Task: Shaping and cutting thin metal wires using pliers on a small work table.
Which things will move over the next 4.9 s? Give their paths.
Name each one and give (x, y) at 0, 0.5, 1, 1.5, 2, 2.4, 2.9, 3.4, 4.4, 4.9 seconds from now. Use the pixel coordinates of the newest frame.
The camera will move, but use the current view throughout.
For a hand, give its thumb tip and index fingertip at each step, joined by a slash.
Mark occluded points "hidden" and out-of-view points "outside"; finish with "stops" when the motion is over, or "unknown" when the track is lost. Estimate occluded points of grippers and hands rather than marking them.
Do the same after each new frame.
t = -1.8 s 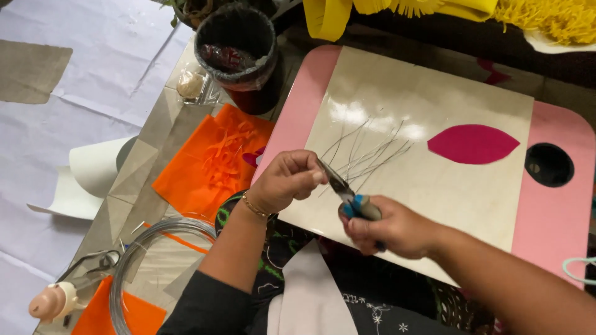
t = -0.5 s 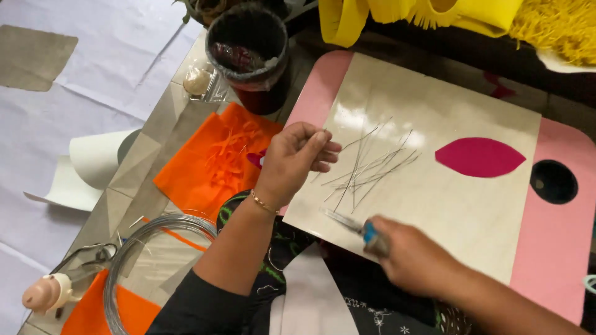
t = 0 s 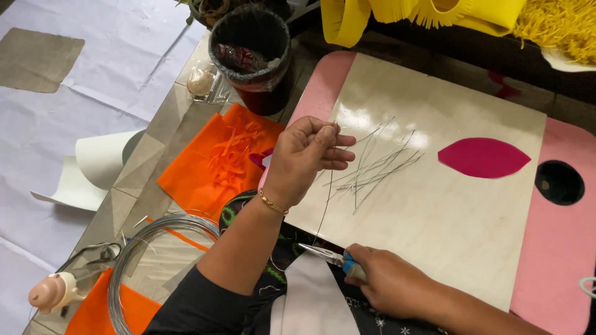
blue-handled needle-nose pliers: (343, 262) (399, 246) (460, 222) (466, 225) stops
thin metal wire piece: (329, 191) (299, 190) (324, 192) (351, 194) (380, 196) (383, 184) (370, 168) (350, 170) (377, 184) (384, 185)
left hand: (333, 129)/(336, 135) (315, 128)/(320, 132) (353, 171)/(361, 178) (377, 214)/(375, 228) (359, 209)/(366, 211) (343, 214)/(362, 195) (355, 181)/(358, 175) (336, 181)/(339, 179) (330, 217)/(332, 220) (343, 216)/(344, 222)
right hand: (353, 282)/(356, 270) (395, 268)/(400, 241) (436, 235)/(475, 222) (384, 217)/(381, 208) (399, 176)/(395, 194) (413, 160)/(404, 179) (390, 154)/(383, 176) (374, 157)/(367, 183) (425, 141)/(420, 154) (423, 141)/(434, 158)

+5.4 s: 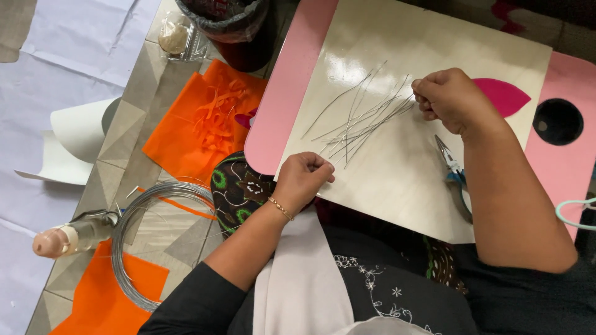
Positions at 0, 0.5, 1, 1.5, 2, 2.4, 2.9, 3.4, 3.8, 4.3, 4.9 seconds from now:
blue-handled needle-nose pliers: (454, 171) (454, 171) (455, 170) (403, 178) (357, 181) (357, 179) (363, 189) (361, 179) (355, 151) (365, 135) (381, 131)
thin metal wire piece: hidden hidden (356, 98) (366, 93) (372, 96) (381, 97) (396, 108) hidden hidden hidden (422, 41)
left hand: (329, 168)/(330, 175) (331, 173)/(332, 176) (333, 170)/(330, 179) (329, 158)/(327, 167) (333, 160)/(331, 171) (333, 164)/(331, 178) (340, 173)/(337, 181) (339, 163)/(340, 166) (323, 144)/(324, 152) (336, 133)/(338, 142) (337, 131)/(341, 136)
right hand: (416, 85)/(430, 99) (417, 87)/(418, 101) (438, 197)/(472, 180) (409, 203)/(391, 197) (365, 209)/(358, 196) (362, 207)/(373, 208) (357, 212)/(361, 200) (355, 207)/(360, 218) (361, 177)/(373, 164) (374, 149)/(387, 137) (376, 157)/(384, 149)

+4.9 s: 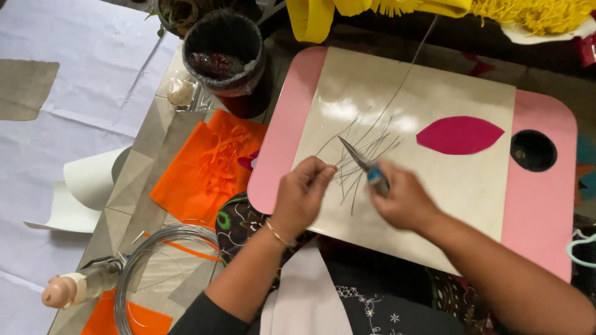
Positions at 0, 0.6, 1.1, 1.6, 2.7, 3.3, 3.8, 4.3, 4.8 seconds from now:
blue-handled needle-nose pliers: (370, 170) (368, 171) (373, 168) (398, 186) (365, 244) (441, 208) (413, 191) stops
thin metal wire piece: (399, 91) (400, 97) (402, 101) (413, 110) (290, 175) (334, 171) (366, 193) (360, 163) (358, 155)
left hand: (332, 172)/(335, 176) (330, 162)/(332, 169) (345, 167)/(344, 177) (320, 140)/(322, 152) (290, 125)/(297, 131) (332, 164)/(345, 165) (358, 200)/(366, 210) (323, 198)/(331, 191) (312, 194)/(315, 195)
right hand: (370, 192)/(376, 184) (358, 201)/(361, 197) (365, 196)/(366, 193) (404, 203)/(404, 202) (361, 264)/(359, 228) (428, 223)/(457, 205) (375, 199)/(362, 182) (403, 117)/(400, 140) (408, 101)/(405, 117)

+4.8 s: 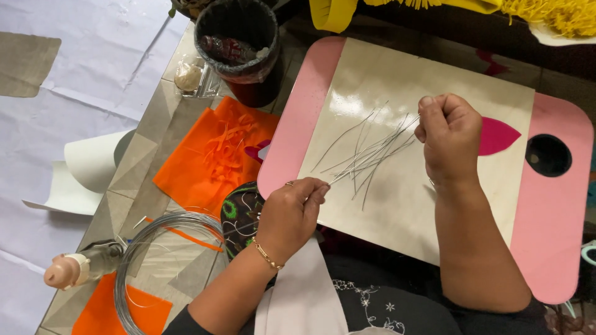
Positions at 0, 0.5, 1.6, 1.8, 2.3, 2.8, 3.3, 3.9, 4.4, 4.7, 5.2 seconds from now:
blue-handled needle-nose pliers: (433, 188) (433, 188) (433, 188) (433, 188) (422, 202) (363, 202) (348, 206) (349, 207) (352, 205) (356, 165) (349, 155)
thin metal wire piece: hidden hidden hidden hidden (373, 131) (370, 128) (377, 138) (378, 140) (383, 140) hidden hidden
left hand: (324, 189)/(326, 190) (316, 192)/(319, 194) (313, 188)/(312, 189) (316, 190)/(317, 195) (329, 188)/(328, 194) (328, 188)/(327, 195) (332, 194)/(332, 200) (333, 194)/(332, 202) (334, 193)/(334, 201) (330, 162)/(334, 163) (315, 149)/(317, 151)
right hand: (427, 99)/(423, 116) (427, 103)/(427, 119) (413, 130)/(427, 125) (433, 198)/(458, 173) (443, 219)/(411, 214) (377, 235)/(377, 227) (363, 238)/(361, 224) (361, 234)/(368, 222) (360, 231)/(358, 205) (377, 161)/(379, 150) (363, 148)/(366, 141)

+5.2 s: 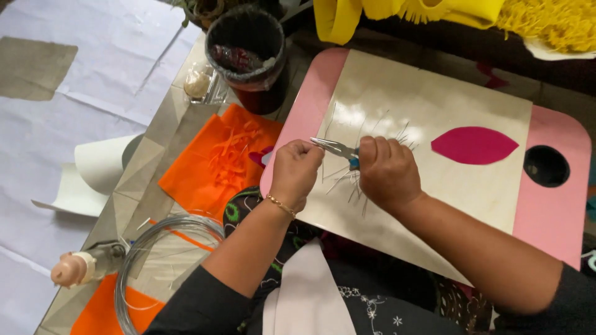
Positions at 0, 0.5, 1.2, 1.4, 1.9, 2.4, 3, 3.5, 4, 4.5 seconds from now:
blue-handled needle-nose pliers: (352, 154) (360, 149) (361, 157) (362, 167) (372, 173) (373, 183) (375, 191) (443, 140) (355, 247) (344, 246)
thin metal wire piece: hidden hidden (404, 83) hidden hidden hidden hidden (477, 95) (348, 183) (346, 180)
left hand: (320, 152)/(322, 154) (327, 153)/(331, 155) (340, 144)/(341, 148) (338, 155)/(337, 159) (344, 153)/(344, 159) (344, 165)/(339, 173) (331, 160)/(339, 159) (371, 189)/(365, 199) (340, 118)/(344, 122) (360, 135)/(366, 137)
right hand: (366, 152)/(369, 145) (374, 142)/(376, 140) (349, 178)/(353, 169) (352, 194)/(354, 187) (356, 195)/(363, 199) (363, 214)/(360, 209) (367, 224)/(369, 217) (448, 162)/(446, 141) (368, 261)/(356, 250) (348, 265)/(344, 250)

